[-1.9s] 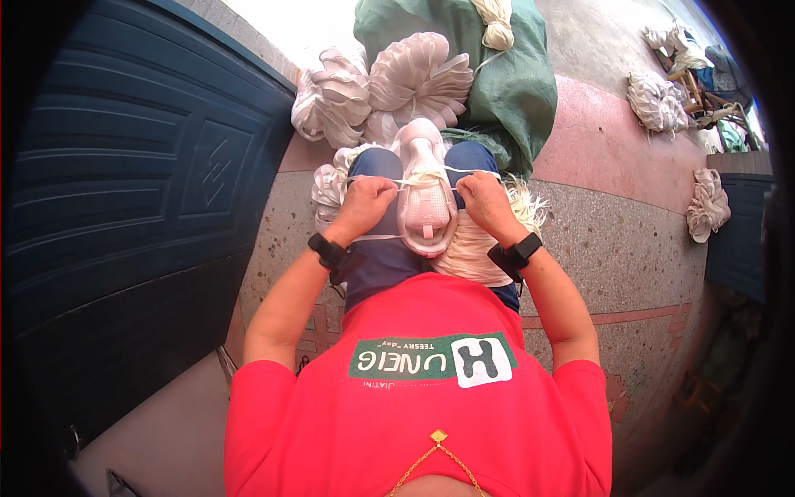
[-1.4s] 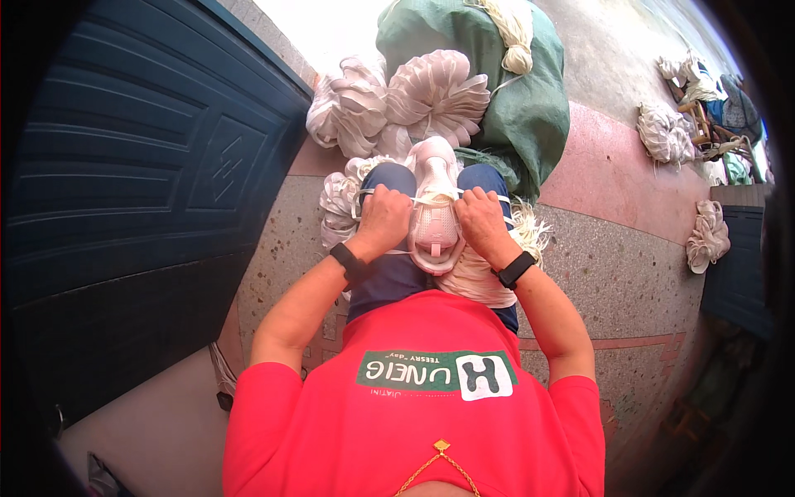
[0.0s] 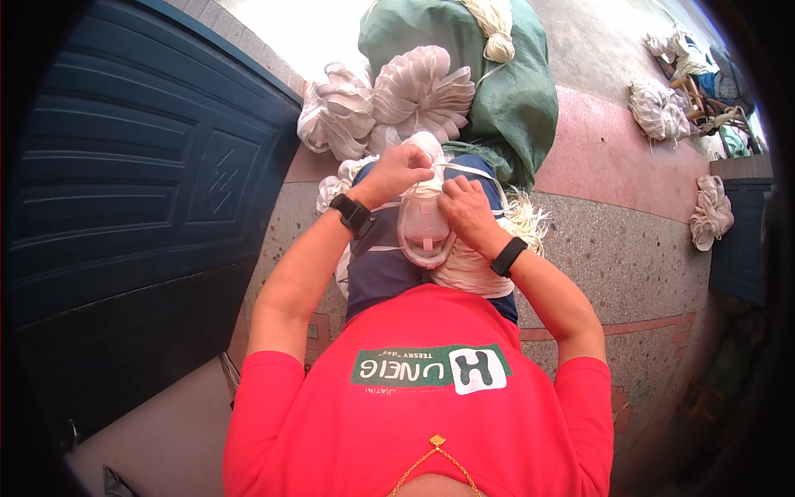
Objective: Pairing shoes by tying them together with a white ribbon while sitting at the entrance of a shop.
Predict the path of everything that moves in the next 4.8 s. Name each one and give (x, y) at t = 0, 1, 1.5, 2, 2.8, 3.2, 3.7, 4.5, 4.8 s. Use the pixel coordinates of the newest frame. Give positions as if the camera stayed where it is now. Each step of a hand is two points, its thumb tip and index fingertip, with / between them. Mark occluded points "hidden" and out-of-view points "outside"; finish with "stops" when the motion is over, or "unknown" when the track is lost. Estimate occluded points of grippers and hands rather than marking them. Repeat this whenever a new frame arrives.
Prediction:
white flat shoelace: (429, 186) (418, 192) (424, 198) (439, 202) (424, 197) (430, 196) (427, 197) stops
left hand: (433, 177)/(426, 172) (397, 195)/(401, 178) (398, 188)/(404, 178) (425, 206)/(426, 203) (347, 170)/(356, 168) (418, 212)/(414, 212) (413, 211)/(411, 210) (415, 212)/(411, 217) (417, 209)/(411, 196)
right hand: (444, 208)/(443, 202) (415, 214)/(419, 211) (638, 182)/(635, 197) (701, 212)/(693, 213) (451, 226)/(461, 226) (465, 218)/(474, 223) (462, 217)/(468, 212) (423, 210)/(424, 194) (422, 210)/(421, 193)

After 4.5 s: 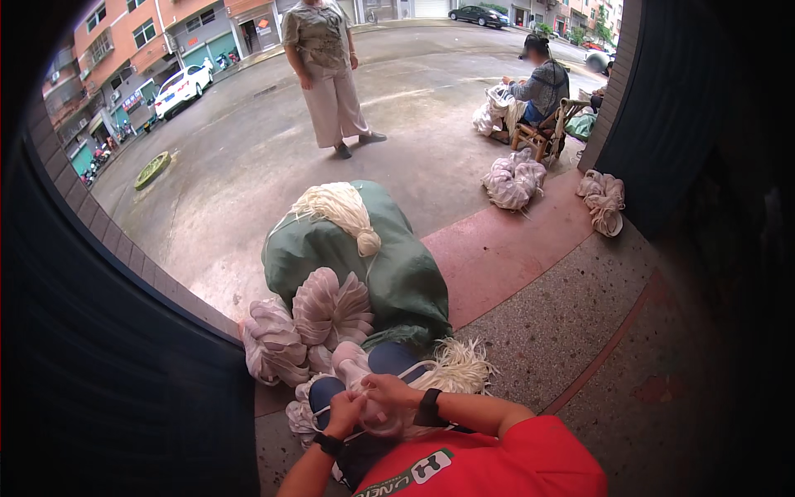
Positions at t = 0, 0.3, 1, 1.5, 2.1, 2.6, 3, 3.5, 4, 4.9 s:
left hand: (364, 398)/(363, 403) (364, 395)/(355, 389) (364, 397)/(359, 385) (364, 400)/(364, 390) (357, 396)/(358, 378) (359, 395)/(351, 376) (360, 380)/(360, 375) (251, 310)/(255, 310) (358, 404)/(355, 397) (233, 460)/(229, 461)
right hand: (367, 394)/(363, 383) (366, 394)/(361, 383) (376, 376)/(373, 370) (369, 394)/(368, 387) (369, 391)/(364, 382) (375, 387)/(367, 377) (374, 361)/(373, 360) (377, 386)/(374, 384) (374, 387)/(370, 383) (376, 359)/(361, 349)

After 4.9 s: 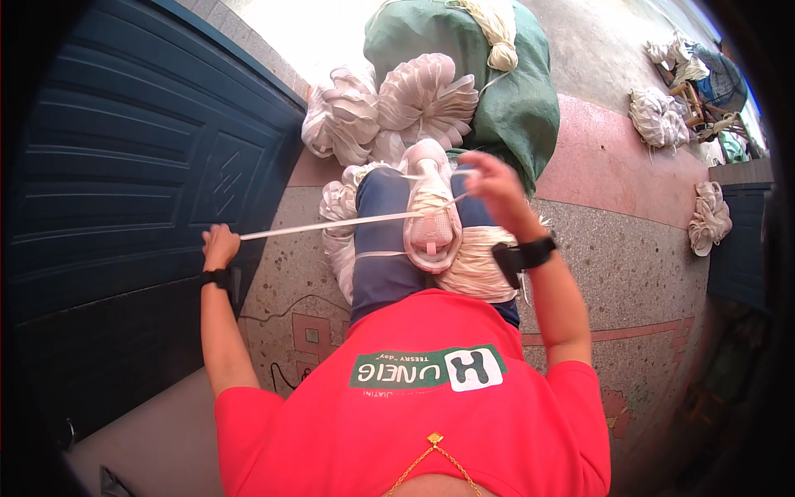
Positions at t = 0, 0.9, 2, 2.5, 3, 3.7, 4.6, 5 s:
left hand: (238, 234)/(233, 234) (400, 205)/(400, 213) (302, 127)/(306, 120) (389, 220)/(392, 221) (401, 221)/(398, 222) (412, 229)/(408, 223) (404, 213)/(402, 213) (401, 217)/(400, 219)
right hand: (471, 183)/(458, 160) (490, 194)/(484, 186) (472, 223)/(469, 222) (472, 222)/(473, 224) (466, 219)/(463, 217) (466, 219)/(469, 220) (520, 167)/(512, 166) (419, 229)/(427, 225)

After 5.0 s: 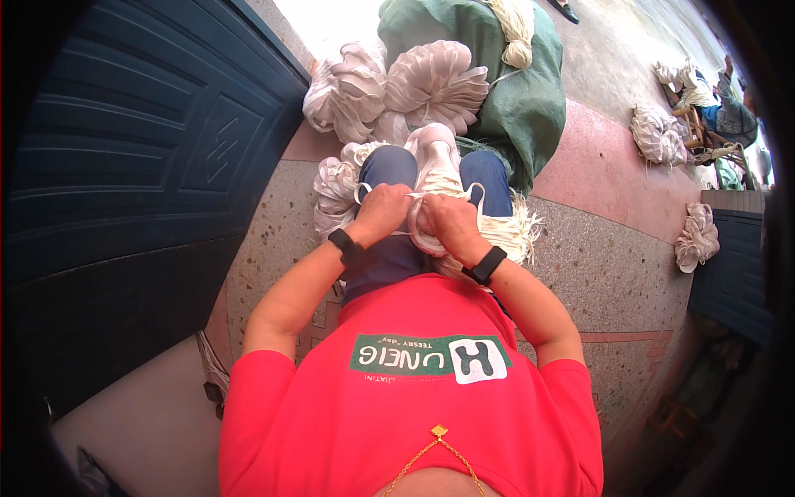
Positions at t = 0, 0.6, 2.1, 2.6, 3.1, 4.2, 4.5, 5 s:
left hand: (407, 197)/(405, 199) (412, 194)/(410, 188) (405, 208)/(402, 214) (407, 206)/(399, 209) (419, 206)/(407, 209) (437, 163)/(437, 166) (377, 214)/(374, 208) (404, 240)/(398, 235)
right hand: (424, 211)/(432, 208) (616, 157)/(614, 188) (479, 209)/(479, 213) (474, 215)/(475, 216) (470, 214)/(471, 212) (464, 170)/(468, 161) (503, 204)/(505, 193) (433, 210)/(447, 214)

